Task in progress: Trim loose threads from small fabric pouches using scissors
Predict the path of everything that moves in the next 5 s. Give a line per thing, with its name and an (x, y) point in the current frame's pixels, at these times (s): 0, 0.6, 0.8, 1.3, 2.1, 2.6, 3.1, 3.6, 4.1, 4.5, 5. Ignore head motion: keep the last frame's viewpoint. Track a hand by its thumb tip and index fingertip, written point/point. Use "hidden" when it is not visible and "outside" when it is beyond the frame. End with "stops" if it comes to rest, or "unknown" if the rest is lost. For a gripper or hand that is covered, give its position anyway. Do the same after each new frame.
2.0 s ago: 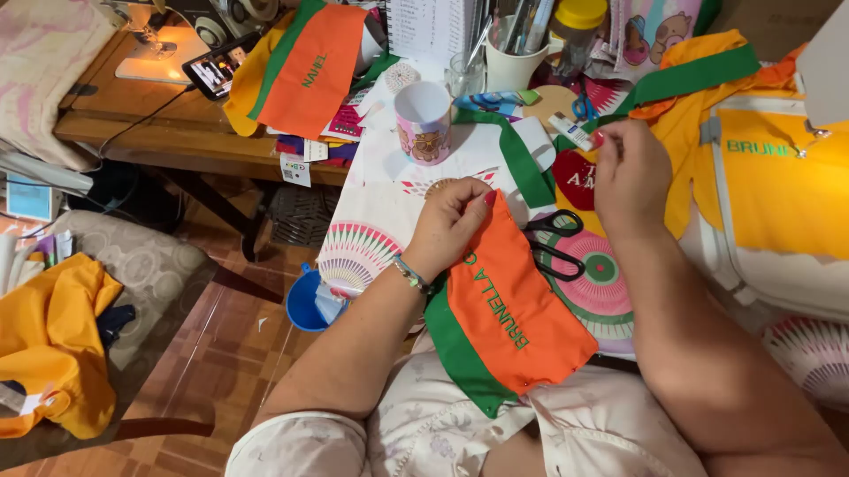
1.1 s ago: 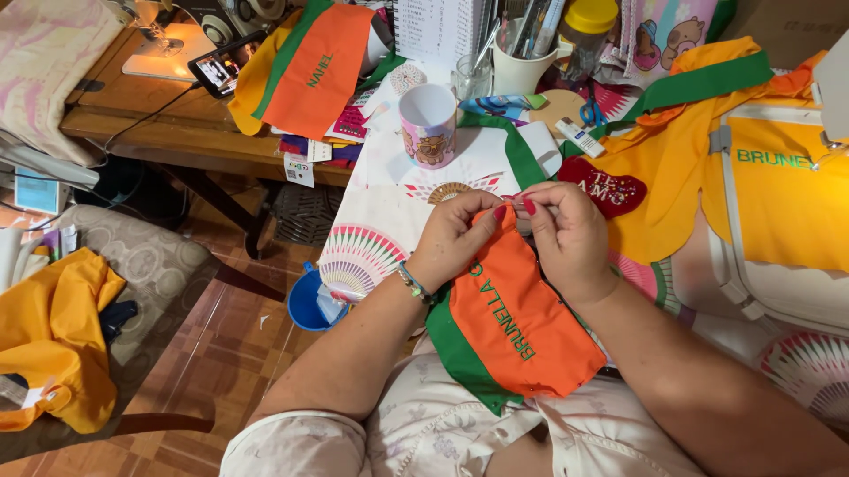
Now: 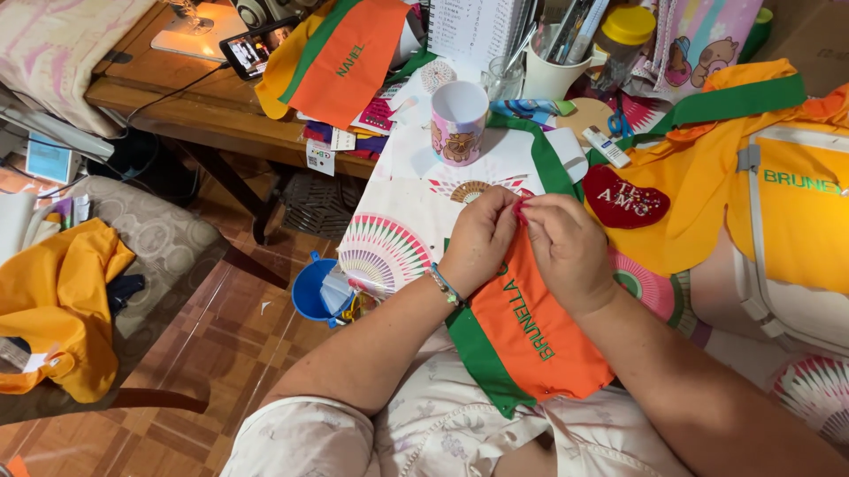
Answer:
orange and green pouch embroidered BRUNELLA G.: (524, 322) (529, 319) (534, 316) (541, 312) (542, 314) (545, 317) (550, 313) (553, 313) (555, 311) (543, 315) (534, 306)
left hand: (513, 206)/(522, 207) (527, 208)/(538, 207) (534, 212)/(535, 215) (541, 211)/(546, 206) (541, 211)/(555, 205) (543, 218)/(557, 213) (544, 219)/(560, 207) (531, 221)/(534, 195) (512, 233)/(507, 202) (491, 239)/(491, 227) (486, 236)/(485, 231)
right hand: (530, 216)/(524, 211) (545, 198)/(541, 198) (556, 197)/(553, 196) (567, 192)/(571, 188) (563, 202)/(567, 189) (558, 209)/(560, 193) (570, 203)/(574, 181) (575, 200)/(574, 198) (579, 197)/(579, 196) (559, 213)/(561, 204) (645, 209)/(645, 182)

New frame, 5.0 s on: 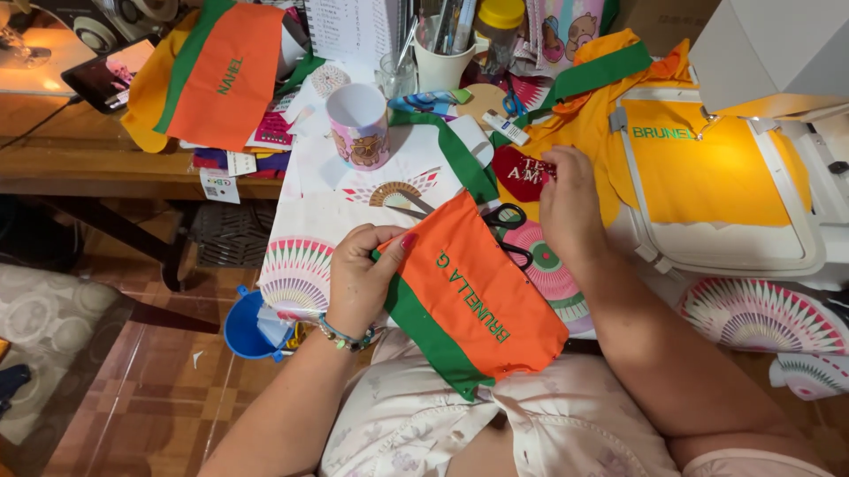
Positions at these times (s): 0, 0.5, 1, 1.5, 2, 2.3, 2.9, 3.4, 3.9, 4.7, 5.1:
orange and green pouch embroidered BRUNELLA G.: (471, 294) (468, 295) (471, 297) (466, 305) (468, 315) (470, 315) (471, 303) stops
left hand: (411, 237)/(409, 231) (411, 237)/(408, 233) (409, 238)/(410, 234) (410, 241)/(411, 235) (407, 240)/(416, 241) stops
right hand: (551, 179)/(546, 154) (537, 190)/(535, 177) (532, 183)/(528, 170) (454, 217)/(453, 219) (436, 236)/(438, 231) (436, 237)/(440, 233) (517, 181)/(522, 181) (520, 180)/(510, 156) (543, 191)/(542, 180) stops

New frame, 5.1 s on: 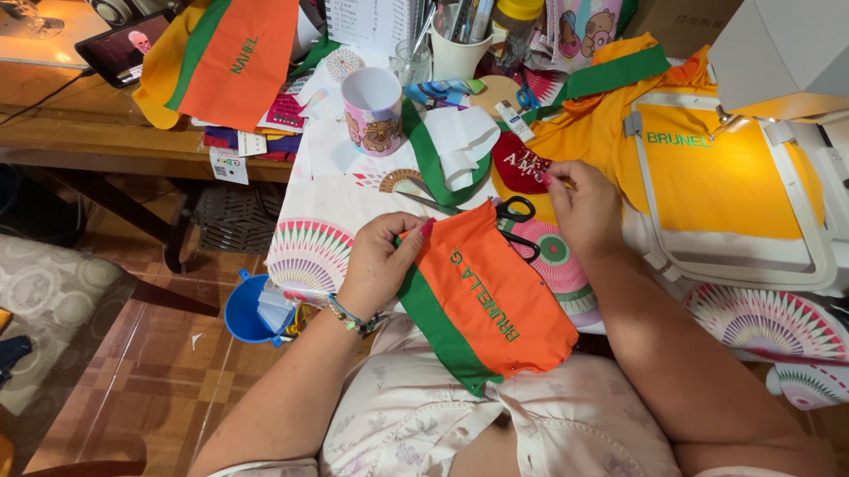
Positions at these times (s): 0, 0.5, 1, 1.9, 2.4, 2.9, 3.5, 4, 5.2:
orange and green pouch embroidered BRUNELLA G.: (483, 295) (487, 295) (479, 298) (487, 310) (497, 310) (503, 316) (512, 320) (510, 309) (512, 323)
left hand: (426, 227)/(431, 230) (427, 228)/(433, 231) (421, 229)/(429, 230) (441, 241)/(455, 238) (445, 250)/(466, 256) (456, 262)/(476, 272) (468, 268)/(488, 279) (468, 263)/(485, 241) (458, 247)/(471, 234)
right hand: (553, 180)/(551, 173) (575, 170)/(571, 171) (452, 220)/(449, 212) (467, 242)/(460, 240) (477, 240)/(475, 238) (491, 253)/(481, 246) (506, 278)/(487, 268) (497, 261)/(486, 247) (483, 235)/(480, 222)

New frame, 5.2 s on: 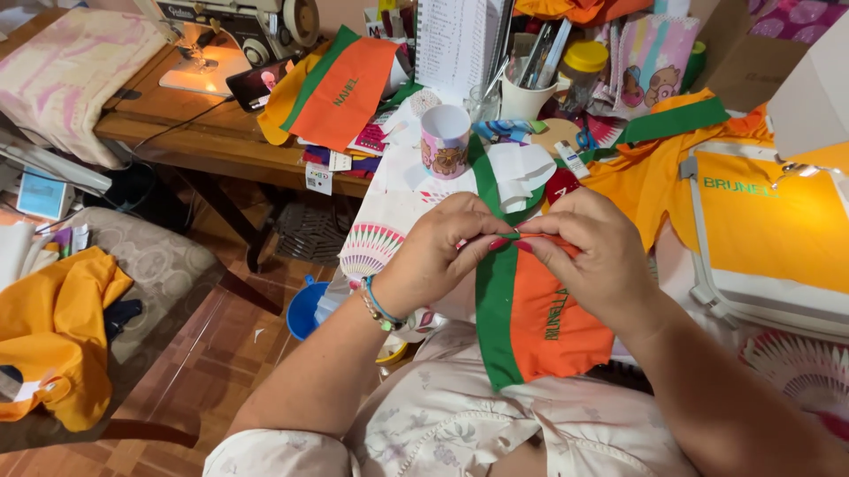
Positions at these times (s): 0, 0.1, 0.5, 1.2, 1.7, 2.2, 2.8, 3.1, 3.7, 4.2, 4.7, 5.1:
orange and green pouch embroidered BRUNELLA G.: (543, 310) (537, 303) (525, 303) (497, 287) (496, 286) (495, 290) (496, 292) (492, 300) (493, 305) (494, 302) (502, 303) (510, 301)
left hand: (502, 238)/(514, 229) (501, 230)/(511, 222) (496, 234)/(496, 227) (463, 221)/(461, 228) (464, 221)/(461, 228) (461, 224)/(459, 229) (461, 226)/(460, 230) (469, 229)/(468, 233) (477, 234)/(476, 237) (476, 233)/(470, 233) (475, 238)/(473, 219) (482, 242)/(483, 222)
right hand: (525, 233)/(524, 223) (525, 230)/(526, 220) (514, 238)/(522, 233) (600, 208)/(594, 188) (584, 207)/(589, 200) (581, 203)/(578, 198) (572, 196)/(570, 193) (487, 223)/(486, 222) (489, 249)/(490, 246) (501, 237)/(500, 235) (505, 244)/(516, 240) (510, 248)/(521, 246)

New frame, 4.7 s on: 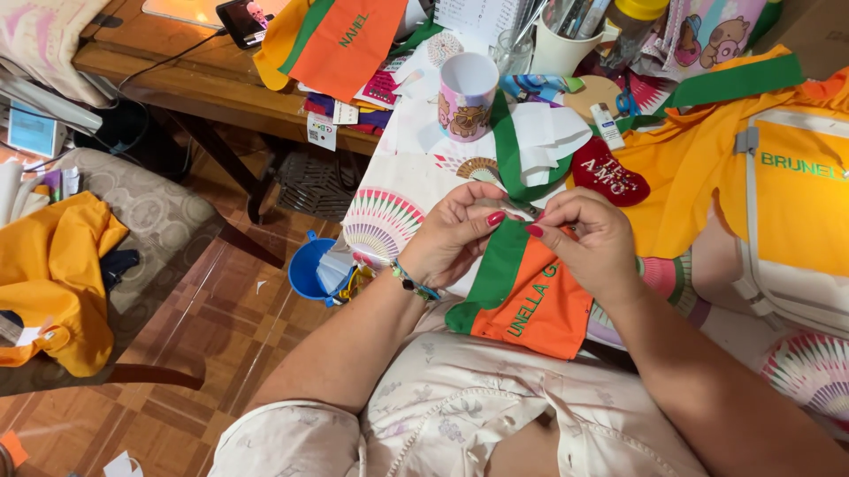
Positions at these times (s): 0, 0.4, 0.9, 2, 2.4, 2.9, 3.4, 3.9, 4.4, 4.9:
orange and green pouch embroidered BRUNELLA G.: (524, 291) (535, 291) (543, 288) (541, 272) (537, 274) (532, 275) (531, 276) (518, 272) stops
left hand: (500, 216)/(498, 193) (508, 222)/(509, 198) (521, 209)/(519, 181) (443, 192)/(440, 165) (478, 221)/(458, 213) (470, 194)/(470, 201) (463, 198)/(467, 199) (446, 189)/(452, 189) stops
right hand: (533, 226)/(545, 221) (540, 232)/(553, 231) (546, 232)/(563, 211) (641, 214)/(637, 207) (639, 219)/(634, 207) (631, 234)/(627, 224) (633, 228)/(627, 216) (630, 245)/(617, 240) (615, 246)/(617, 230) (628, 240)/(620, 230)

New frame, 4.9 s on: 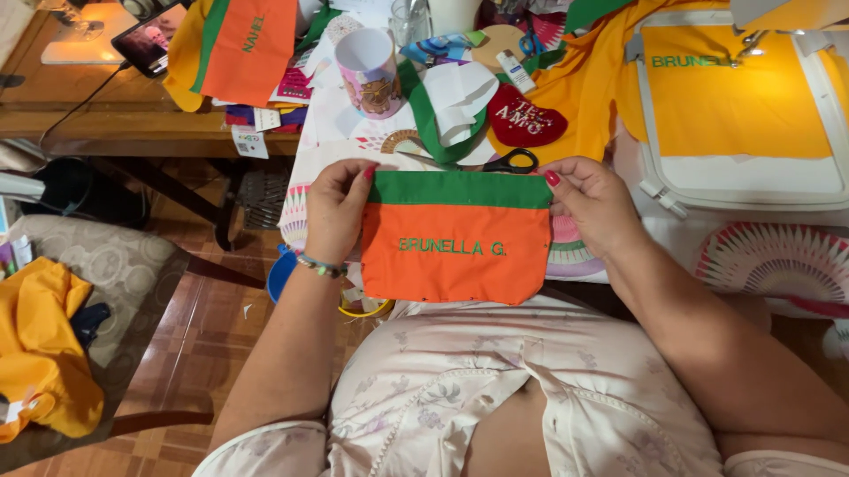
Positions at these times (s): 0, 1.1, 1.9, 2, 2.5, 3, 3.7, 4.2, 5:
orange and green pouch embroidered BRUNELLA G.: (456, 237) (456, 246) (378, 286) (363, 267) (401, 260) (406, 252) (408, 256) (402, 307) outside
orange and green pouch embroidered NAHEL: (245, 46) (245, 46) (245, 46) (245, 46) (241, 24) (248, 12) outside (388, 198) (407, 197)
left hand: (366, 170)/(372, 166) (395, 188)/(388, 183) (345, 304)/(360, 303) (313, 286)/(334, 277) (256, 112)/(254, 98) (217, 93)/(232, 88) outside (439, 168)/(467, 154) outside
right hand: (552, 177)/(544, 169) (542, 183)/(537, 171) (411, 275)/(391, 244) (411, 293)/(388, 217) (440, 249)/(448, 242) (441, 244)/(473, 235) (439, 249)/(444, 242) (451, 309)/(454, 292) (456, 231)/(441, 214)

